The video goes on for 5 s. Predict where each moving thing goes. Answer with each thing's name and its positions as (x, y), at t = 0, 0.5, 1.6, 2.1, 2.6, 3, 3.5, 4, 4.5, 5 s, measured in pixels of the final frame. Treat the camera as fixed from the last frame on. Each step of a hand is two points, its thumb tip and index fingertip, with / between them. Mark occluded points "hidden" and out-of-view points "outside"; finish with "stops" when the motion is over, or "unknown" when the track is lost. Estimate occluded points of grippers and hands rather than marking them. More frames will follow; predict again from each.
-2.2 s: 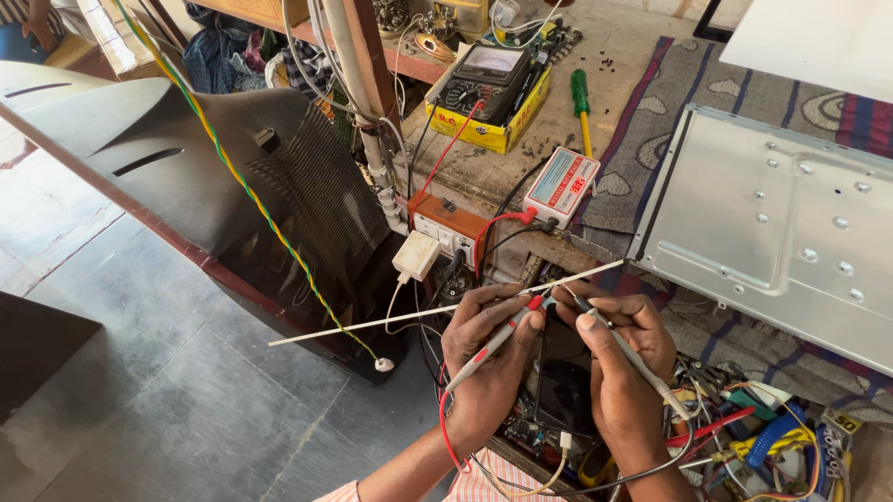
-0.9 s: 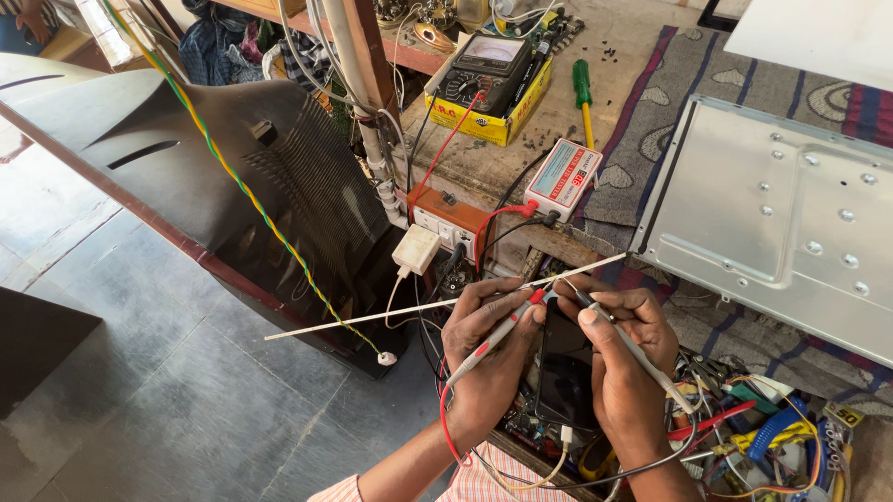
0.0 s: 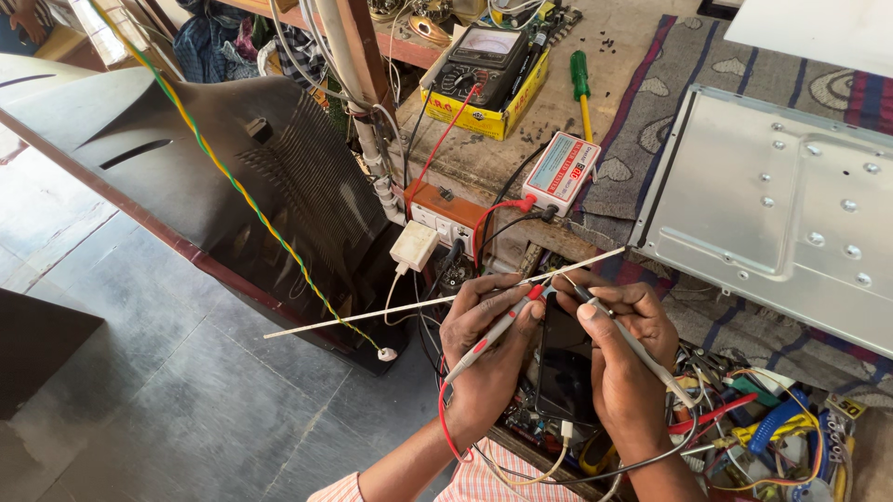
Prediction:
thin white LED strip: (445, 300) (447, 302) (453, 295) (455, 296) (457, 311) (445, 313) (447, 313) (448, 316) stops

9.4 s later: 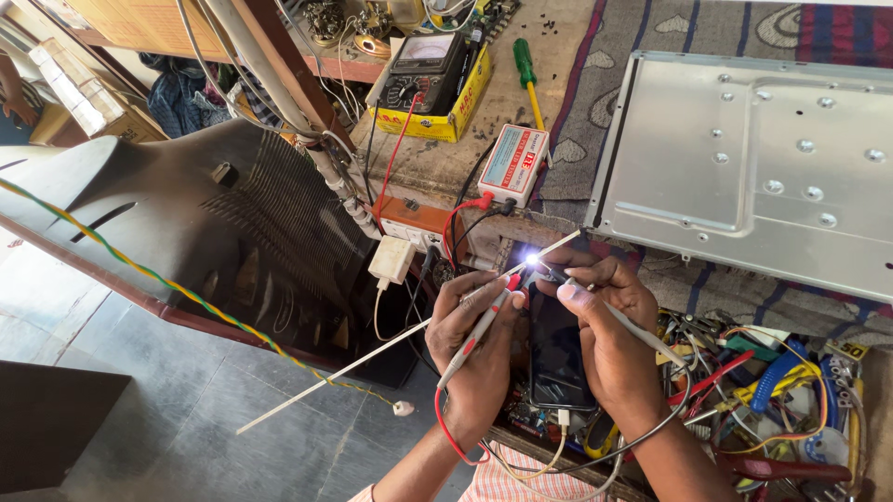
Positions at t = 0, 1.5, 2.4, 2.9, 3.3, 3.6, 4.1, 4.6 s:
thin white LED strip: (412, 330) (416, 303) (417, 304) (416, 307) (414, 307) (414, 308) (416, 304) (421, 303)
grey test probe with red tip: (479, 330) (483, 317) (480, 319) (481, 320) (480, 321) (481, 320) (481, 318) (486, 314)
left hand: (519, 296)/(505, 281) (525, 283)/(512, 265) (522, 283)/(510, 267) (522, 285)/(510, 269) (523, 286)/(511, 269) (522, 286)/(510, 269) (522, 283)/(507, 268) (529, 279)/(515, 261)
right hand: (567, 287)/(575, 279) (573, 276)/(578, 264) (572, 279)/(577, 265) (570, 281)/(578, 267) (568, 281)/(577, 268) (567, 282)/(576, 269) (570, 279)/(578, 267) (573, 274)/(581, 261)

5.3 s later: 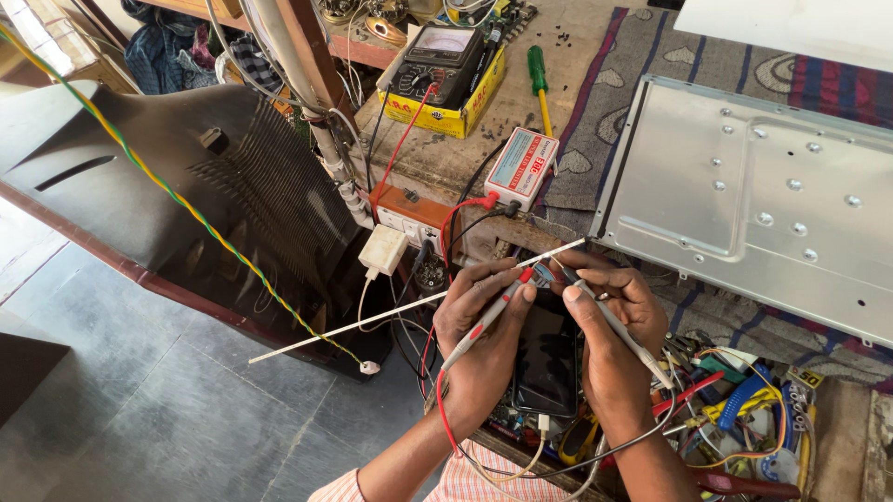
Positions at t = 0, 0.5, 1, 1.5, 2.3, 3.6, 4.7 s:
grey test probe with red tip: (486, 321) (487, 321) (487, 321) (492, 316) (495, 315) (502, 314) (506, 313)
grey test probe with black tip: (617, 326) (616, 326) (616, 327) (622, 323) (623, 323) (631, 325) (634, 324)
left hand: (532, 288)/(520, 270) (532, 289)/(520, 274) (532, 287)/(520, 271) (538, 285)/(526, 267) (540, 284)/(529, 267) (549, 284)/(534, 264) (554, 283)/(538, 264)
right hand: (574, 289)/(583, 276) (575, 290)/(583, 277) (574, 289)/(582, 277) (580, 284)/(590, 273) (580, 284)/(588, 271) (588, 284)/(598, 271) (592, 283)/(603, 271)

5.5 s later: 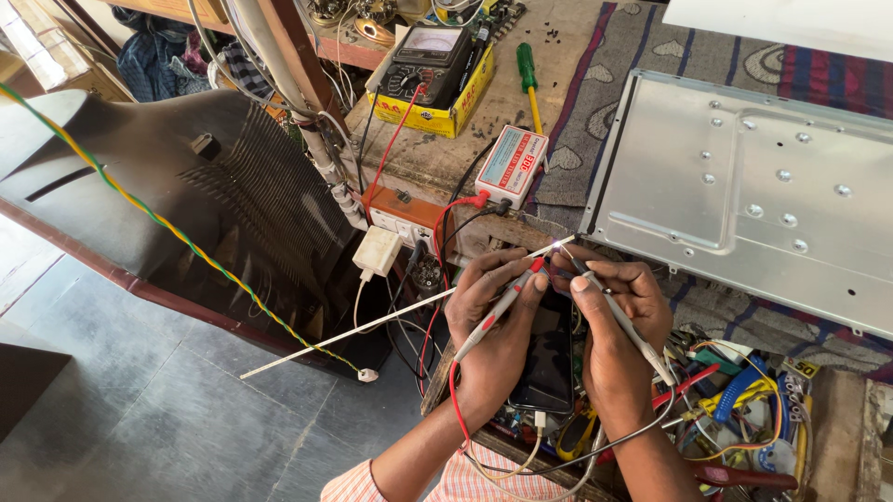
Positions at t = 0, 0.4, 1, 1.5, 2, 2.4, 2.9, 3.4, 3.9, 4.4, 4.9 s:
thin white LED strip: (410, 308) (410, 307) (413, 300) (414, 307) (415, 307) (414, 307) (416, 303) (416, 303) (415, 305) (449, 283) (442, 284)
grey test probe with red tip: (498, 310) (498, 310) (505, 304) (505, 307) (505, 308) (505, 308) (511, 304) (513, 304) (511, 305) (518, 296) (513, 297)
left hand: (545, 279)/(530, 260) (545, 279)/(529, 261) (551, 274)/(536, 255) (551, 276)/(539, 257) (550, 276)/(538, 257) (551, 275)/(537, 259) (557, 274)/(545, 255) (557, 272)/(546, 254) (557, 274)/(545, 254) (558, 269)/(549, 258) (555, 270)/(541, 262)
right hand: (581, 279)/(590, 267) (579, 279)/(590, 267) (589, 274)/(602, 263) (587, 276)/(598, 265) (588, 277)/(599, 266) (587, 278)/(596, 266) (595, 275)/(604, 262) (594, 275)/(603, 260) (595, 274)/(603, 260) (600, 285)/(599, 265) (577, 260)/(587, 249)

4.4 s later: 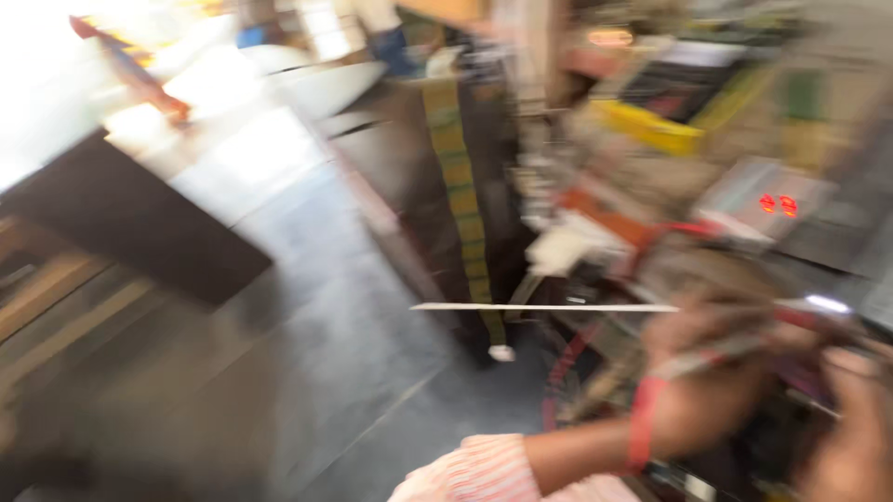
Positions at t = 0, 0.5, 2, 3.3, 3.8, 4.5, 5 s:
thin white LED strip: (635, 308) (624, 306) (573, 313) stops
grey test probe with red tip: (719, 349) (711, 348) (637, 355) (638, 360) (637, 360) (646, 361) (648, 361)
left hand: (787, 337)/(780, 320) (784, 336)/(766, 321) (702, 337)/(699, 322) (703, 341)/(700, 324) (702, 343)/(697, 324) (712, 344)/(707, 324) (710, 344)/(707, 325)
right hand: (830, 377)/(837, 354) (811, 335)/(832, 327) (756, 367)/(773, 354) (756, 371)/(773, 357) (753, 371)/(770, 357) (762, 373)/(782, 358) (765, 375)/(785, 360)

